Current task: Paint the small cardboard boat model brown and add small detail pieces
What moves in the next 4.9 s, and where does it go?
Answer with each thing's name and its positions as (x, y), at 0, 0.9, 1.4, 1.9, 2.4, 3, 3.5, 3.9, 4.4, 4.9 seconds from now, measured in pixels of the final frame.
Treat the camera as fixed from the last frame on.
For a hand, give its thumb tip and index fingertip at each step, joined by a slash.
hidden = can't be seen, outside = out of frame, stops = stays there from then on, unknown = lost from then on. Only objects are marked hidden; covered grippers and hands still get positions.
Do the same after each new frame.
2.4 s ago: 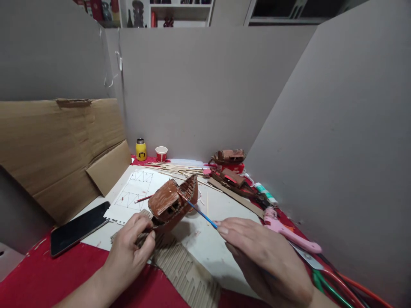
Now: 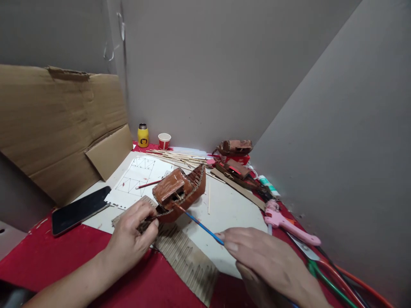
brown cardboard boat model: (178, 195) (179, 196) (178, 192) (182, 196) (185, 198) (186, 200) (186, 203) (184, 203) (188, 206) (188, 209)
blue paintbrush: (225, 245) (229, 238) (249, 235) (242, 239) (247, 226) (245, 225) (239, 236) (248, 216) (241, 237) (254, 227)
left hand: (155, 218)/(156, 225) (155, 220)/(158, 224) (154, 219)/(159, 221) (153, 223)/(159, 218) (154, 223)/(159, 218) (155, 224)/(159, 219) (155, 225)/(160, 220) (154, 226)/(159, 220) (156, 226)/(162, 222) (156, 229)/(161, 223)
right hand: (243, 250)/(225, 251) (246, 243)/(230, 242) (267, 249)/(252, 245) (261, 248)/(244, 242) (254, 242)/(237, 236) (252, 239)/(240, 233) (253, 237)/(241, 231) (257, 232)/(247, 225) (254, 238)/(240, 232) (268, 237)/(257, 230)

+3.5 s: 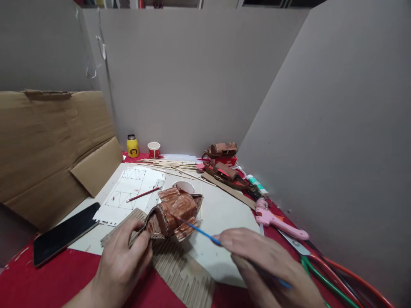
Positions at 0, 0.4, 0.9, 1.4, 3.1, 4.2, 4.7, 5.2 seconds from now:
blue paintbrush: (222, 245) (228, 222) (223, 246) (235, 234) (226, 248) (229, 256) hidden hidden
right hand: (235, 244)/(221, 239) (239, 237)/(227, 233) (236, 245)/(221, 240) (249, 242)/(237, 236) (248, 263)/(233, 253) (244, 266)/(232, 262) unknown

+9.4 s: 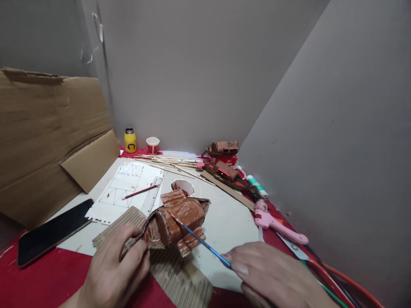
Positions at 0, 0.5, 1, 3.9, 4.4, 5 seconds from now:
brown cardboard boat model: (178, 222) (178, 222) (179, 223) (171, 213) (172, 215) (164, 210)
blue paintbrush: hidden (232, 258) (234, 251) (276, 256) (256, 257) (234, 258)
left hand: (141, 250)/(145, 245) (142, 248)/(148, 242) (142, 251)/(147, 244) (141, 228)/(136, 232) (141, 232)/(135, 236) (137, 232)/(131, 230)

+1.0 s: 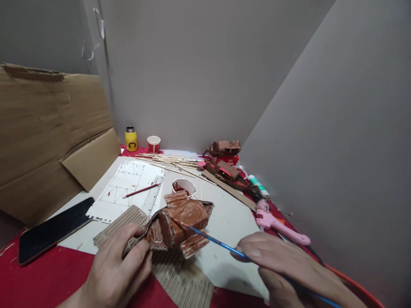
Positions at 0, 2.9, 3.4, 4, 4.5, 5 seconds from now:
brown cardboard boat model: (180, 223) (172, 212) (173, 215) (165, 209) (162, 206) (163, 204)
blue paintbrush: (238, 252) (281, 258) (260, 259) (238, 259) (238, 254) (245, 240)
left hand: (143, 251)/(148, 244) (142, 228)/(137, 232) (142, 232)/(136, 235) (138, 231)/(132, 230) (134, 229)/(129, 227) (137, 229)/(129, 224)
right hand: (256, 258)/(246, 256) (292, 259)/(285, 257) unknown

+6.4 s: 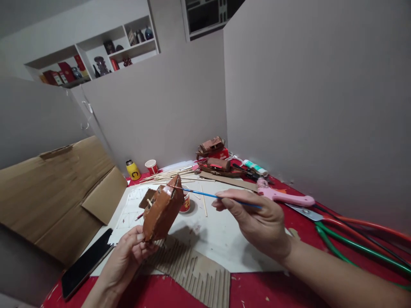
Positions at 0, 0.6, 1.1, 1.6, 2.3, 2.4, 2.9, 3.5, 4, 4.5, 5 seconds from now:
brown cardboard boat model: (162, 210) (153, 208) (156, 208) (164, 208) (163, 208) (162, 207) (159, 204) (163, 205) (161, 201) (162, 202) (173, 210)
blue paintbrush: (213, 196) (183, 221) (188, 204) (197, 186) (188, 206) (184, 218) (186, 223) (197, 190) (190, 208) (188, 224) (213, 193)
left hand: (147, 233)/(149, 230) (145, 234)/(145, 233) (145, 237)/(145, 237) (147, 238)/(146, 238) (148, 238)/(146, 241) (149, 238)/(146, 240) (145, 237)/(146, 236) (146, 239)/(147, 236) (147, 234)/(147, 229) (149, 233)/(148, 233) (152, 235)/(149, 237)
right hand: (222, 201)/(217, 196) (197, 212)/(193, 216) (200, 199)/(198, 207) (213, 183)/(209, 192) (200, 199)/(198, 209) (195, 205)/(195, 216) (194, 210)/(194, 218) (208, 187)/(208, 194) (203, 199)/(203, 209) (195, 213)/(195, 220) (232, 182)/(228, 187)

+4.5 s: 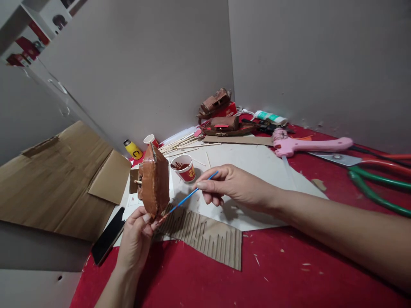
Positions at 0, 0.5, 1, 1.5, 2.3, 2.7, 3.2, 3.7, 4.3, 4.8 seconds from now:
brown cardboard boat model: (153, 181) (169, 186) (179, 210) (178, 221) (177, 226) (177, 226) (177, 226) (197, 207) (232, 204) (227, 200)
blue paintbrush: (187, 198) (211, 160) (230, 158) (229, 160) (231, 166) (230, 163) (231, 164) (248, 155) (261, 159) (283, 150)
corrugated cardboard scrap: (187, 229) (187, 229) (187, 229) (187, 229) (187, 229) (187, 229) (187, 229) (197, 224) (229, 232) (227, 233)
left hand: (151, 212)/(151, 211) (156, 211)/(154, 213) (153, 224)/(151, 226) (151, 220)/(155, 215) (147, 218)/(150, 214) (150, 223)/(153, 215) (146, 233)/(145, 221) (163, 233)/(157, 219) (196, 245)/(190, 235) (177, 218)/(177, 220)
right hand: (194, 186)/(196, 192) (236, 139)/(232, 147) (253, 142)/(252, 154) (243, 148)/(247, 157) (235, 152)/(248, 163) (239, 152)/(245, 156) (254, 155)/(253, 155) (282, 142)/(272, 147) (273, 140)/(275, 153) (280, 126)/(291, 145)

